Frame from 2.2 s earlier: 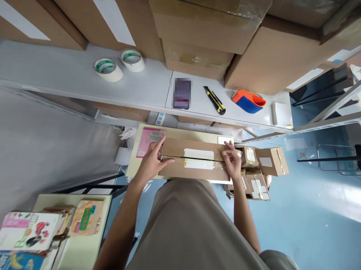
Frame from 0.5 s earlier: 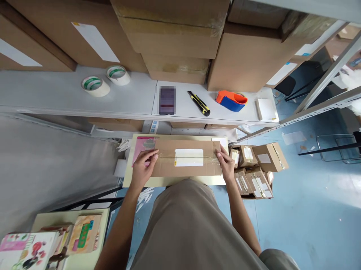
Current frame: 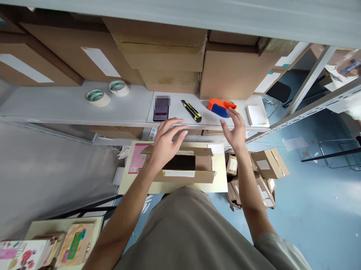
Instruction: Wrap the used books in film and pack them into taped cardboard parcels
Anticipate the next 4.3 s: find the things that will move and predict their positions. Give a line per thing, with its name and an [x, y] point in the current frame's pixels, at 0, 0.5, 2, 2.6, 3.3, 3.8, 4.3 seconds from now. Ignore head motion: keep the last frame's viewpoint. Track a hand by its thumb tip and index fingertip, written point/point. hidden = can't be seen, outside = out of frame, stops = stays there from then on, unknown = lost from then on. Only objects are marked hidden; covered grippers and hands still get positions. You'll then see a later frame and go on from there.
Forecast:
brown cardboard box with white labels: [180, 164] [180, 164] [180, 164] [180, 164] [174, 164] [171, 163] [167, 163]
orange and blue tape dispenser: [221, 108] [221, 106] [128, 173] [126, 170] [124, 165] [124, 167] [116, 176]
left hand: [185, 132]/[188, 129] [210, 133]/[213, 130] [99, 164]/[112, 167] [118, 165]/[125, 168] [144, 159]/[151, 165] [146, 165]/[149, 160] [145, 177]/[147, 161]
right hand: [222, 120]/[223, 111] [220, 113]/[221, 107] [119, 185]/[140, 172] [111, 176]/[141, 173] [114, 165]/[137, 164] [113, 168]/[137, 166] [105, 177]/[130, 174]

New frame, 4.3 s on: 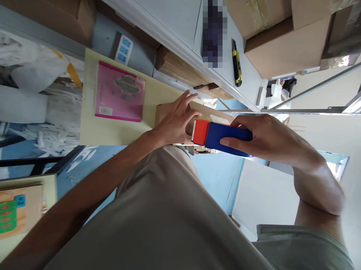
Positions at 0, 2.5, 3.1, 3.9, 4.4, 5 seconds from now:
brown cardboard box with white labels: [195, 120] [196, 128] [195, 128] [243, 131] [243, 131] [220, 129]
orange and blue tape dispenser: [222, 138] [245, 138] [234, 134] [258, 85] [250, 85] [250, 85]
left hand: [204, 136]/[200, 117] [185, 120]/[185, 123] [185, 120]/[184, 121] [260, 108]/[268, 101] [241, 117]/[244, 106] [195, 126]/[181, 127]
right hand: [219, 139]/[231, 137] [246, 139]/[244, 138] [232, 137]/[231, 136] [250, 97]/[253, 85] [249, 107]/[257, 96] [224, 132]/[223, 129]

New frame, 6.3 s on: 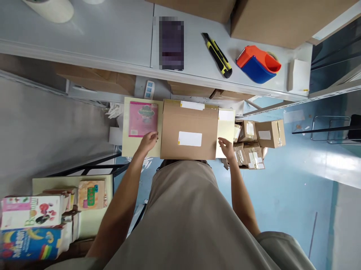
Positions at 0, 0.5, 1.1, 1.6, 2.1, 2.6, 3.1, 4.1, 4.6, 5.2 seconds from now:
brown cardboard box with white labels: [190, 130] [191, 133] [193, 121] [197, 130] stops
pink film-wrapped book: [143, 119] [143, 119] [143, 119] [143, 119] [142, 119] [140, 120] [95, 122] [205, 134] [201, 134] [195, 130]
left hand: [159, 135]/[160, 136] [150, 122]/[155, 130] [153, 134]/[158, 137] [145, 134]/[149, 132] [136, 128]/[132, 123] [135, 126]/[134, 123] unknown
right hand: [217, 140]/[216, 140] [227, 134]/[221, 133] [226, 141]/[223, 146] [196, 151]/[199, 156] [143, 133]/[150, 128] [144, 127]/[147, 126] [110, 140]/[119, 139] [224, 140]/[226, 127] [230, 139]/[228, 130] [233, 137]/[230, 134]

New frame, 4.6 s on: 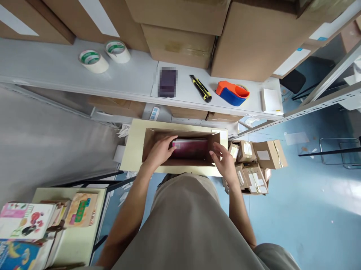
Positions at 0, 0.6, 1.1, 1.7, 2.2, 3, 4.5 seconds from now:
left hand: [175, 146]/[179, 137] [151, 150]/[150, 144] [152, 153]/[154, 143] [169, 155]/[164, 142] [170, 145]/[153, 124] [169, 144]/[160, 132] [163, 135]/[160, 132]
right hand: [211, 150]/[211, 144] [214, 148]/[214, 147] [212, 133]/[213, 131] [205, 125]/[207, 132] unknown

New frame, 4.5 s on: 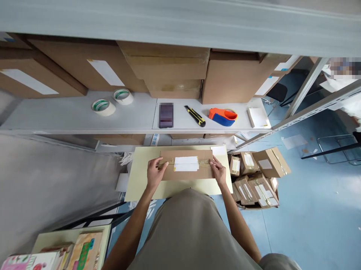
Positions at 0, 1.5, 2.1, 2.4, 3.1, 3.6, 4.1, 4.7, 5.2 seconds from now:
orange and blue tape dispenser: [223, 116] [193, 132] [168, 112] [168, 139] [149, 173] [151, 185] [150, 169] [149, 170] [149, 173]
left hand: [167, 161]/[163, 159] [182, 147]/[185, 139] [163, 112]/[165, 104] [137, 131]/[156, 130] [112, 165]/[123, 167] [133, 173]/[143, 175] [159, 162]/[162, 167] [163, 165]/[163, 162] [168, 177]/[166, 159]
right hand: [211, 162]/[208, 161] [190, 140]/[195, 140] [162, 123]/[174, 125] [163, 149]/[174, 146] [148, 183]/[150, 172] [140, 190]/[157, 189] [143, 171]/[155, 172] [143, 171]/[155, 171] [143, 176]/[155, 175]

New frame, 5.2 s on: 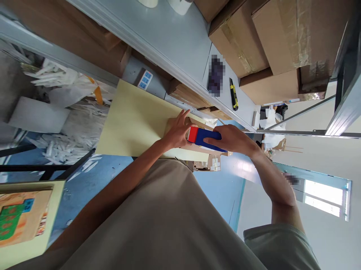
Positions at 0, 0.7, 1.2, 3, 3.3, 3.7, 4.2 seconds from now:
brown cardboard box with white labels: [191, 137] [195, 136] [198, 137] [193, 135] [195, 136] [193, 136] [192, 133]
orange and blue tape dispenser: [206, 139] [216, 140] [212, 140] [243, 146] [235, 145] [229, 144] [232, 142]
left hand: [194, 143]/[197, 126] [188, 139]/[188, 131] [187, 135]/[184, 123] [181, 128]/[181, 134] [184, 128]/[185, 134] [183, 128]/[183, 134] [185, 127]/[177, 124]
right hand: [203, 140]/[216, 142] [211, 141]/[222, 144] [207, 141]/[212, 143] [239, 146]/[239, 147] [231, 146]/[232, 147] [225, 146]/[224, 145] [227, 146]/[225, 146]

